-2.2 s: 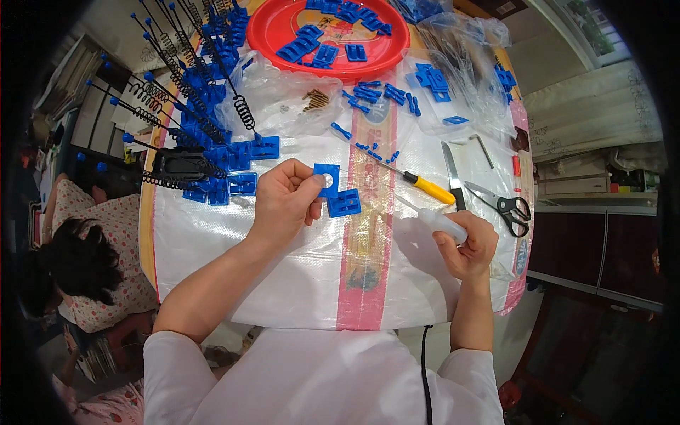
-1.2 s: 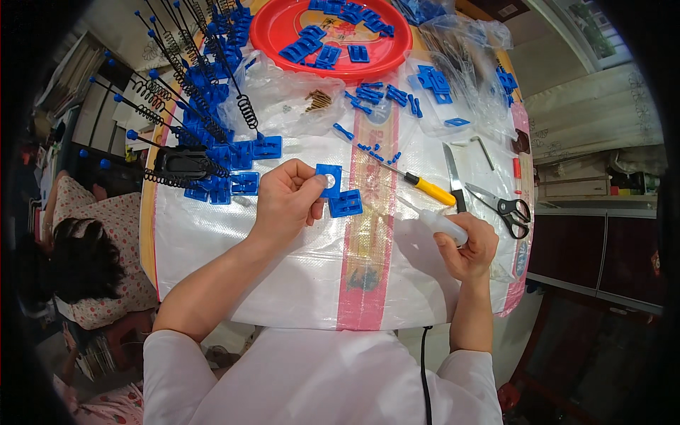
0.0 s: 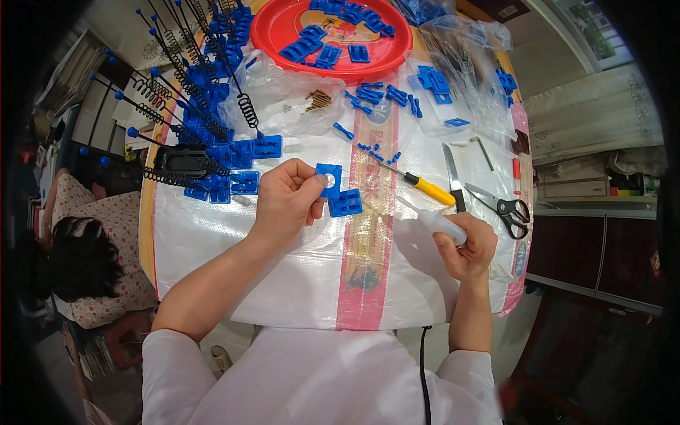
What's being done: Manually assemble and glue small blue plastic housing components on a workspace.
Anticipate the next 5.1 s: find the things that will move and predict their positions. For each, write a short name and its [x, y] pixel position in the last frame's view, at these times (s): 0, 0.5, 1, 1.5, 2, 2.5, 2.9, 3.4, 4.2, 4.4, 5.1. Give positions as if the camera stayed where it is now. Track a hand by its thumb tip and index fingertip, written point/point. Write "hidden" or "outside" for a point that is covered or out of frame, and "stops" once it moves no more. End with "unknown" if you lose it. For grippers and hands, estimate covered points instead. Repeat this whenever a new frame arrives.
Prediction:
white glue bottle with long nozzle: [442, 225] [444, 225] [433, 229] [431, 228] [430, 228] [449, 229] [444, 234] [444, 235] [444, 237] [434, 238] [431, 240]
right hand: [433, 232]/[444, 222] [435, 232]/[446, 221] [424, 235]/[435, 225] [422, 234]/[433, 223] [421, 234]/[432, 223] [440, 235]/[451, 226] [437, 240]/[448, 229] [436, 241]/[446, 230] [434, 242]/[446, 230] [425, 244]/[436, 232] [424, 245]/[434, 233]

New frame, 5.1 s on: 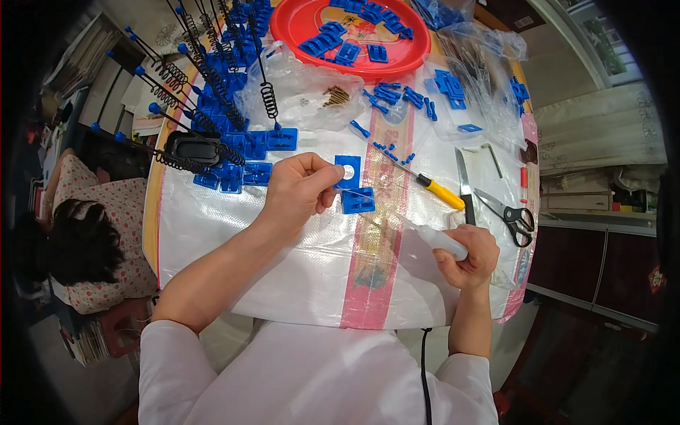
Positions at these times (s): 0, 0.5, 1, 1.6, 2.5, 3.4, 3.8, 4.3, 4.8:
blue cover plate with round hole: [346, 172] [347, 173] [347, 172] [343, 174] [360, 184] [388, 210] [391, 215] [389, 216] [396, 220]
white glue bottle with long nozzle: [442, 241] [440, 242] [443, 242] [514, 191] [491, 168] stops
left hand: [341, 169]/[333, 179] [341, 169]/[332, 180] [340, 170]/[331, 182] [337, 169]/[330, 182] [352, 180]/[348, 191] [378, 206]/[373, 214] [375, 208]/[374, 216] [375, 212]/[375, 219] [383, 211]/[382, 221]
right hand: [433, 246]/[444, 235] [433, 247]/[443, 236] [434, 247]/[445, 236] [516, 199]/[510, 184] [485, 170]/[491, 173] [413, 208]/[400, 207] [401, 214]/[392, 221] [403, 218]/[393, 222] [412, 224]/[386, 206]

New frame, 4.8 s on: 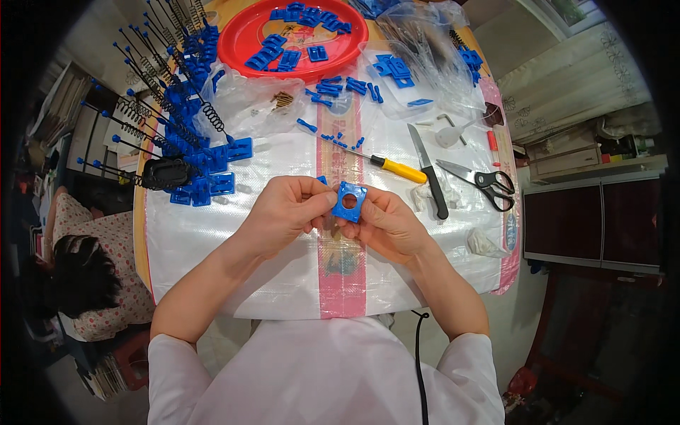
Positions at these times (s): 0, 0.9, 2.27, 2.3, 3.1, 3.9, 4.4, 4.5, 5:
blue cover plate with round hole: [350, 202] [357, 200] [364, 179] [364, 177] [348, 190] [352, 189] [352, 198] [354, 199] [341, 195]
blue slotted plastic housing: [322, 181] [322, 181] [332, 194] [334, 194] [329, 191] [334, 184] [332, 196] [332, 194] [325, 189]
left hand: [334, 195]/[337, 206] [342, 193]/[344, 209] [334, 211]/[339, 180] [336, 209]/[341, 179] [329, 207]/[339, 169] [319, 176]/[339, 162] [318, 182]/[353, 183] [316, 181]/[352, 182] [311, 177]/[346, 173]
right hand: [365, 202]/[339, 191] [372, 206]/[342, 187] [369, 201]/[369, 168] [368, 201]/[369, 168] [356, 205]/[355, 171] [362, 205]/[361, 174] [362, 212]/[360, 181] [365, 214]/[360, 183] [354, 209]/[349, 179]

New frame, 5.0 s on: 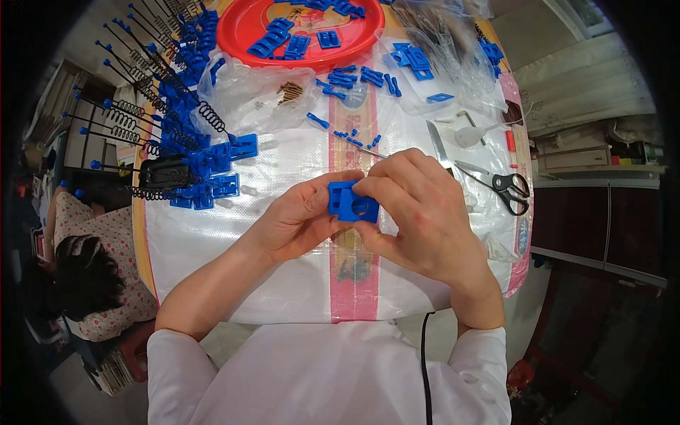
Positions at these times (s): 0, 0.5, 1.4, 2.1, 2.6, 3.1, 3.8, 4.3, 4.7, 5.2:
blue cover plate with round hole: [359, 206] [351, 198] stops
right hand: [372, 220]/[369, 190] [363, 214]/[356, 181] [361, 215]/[352, 182] stops

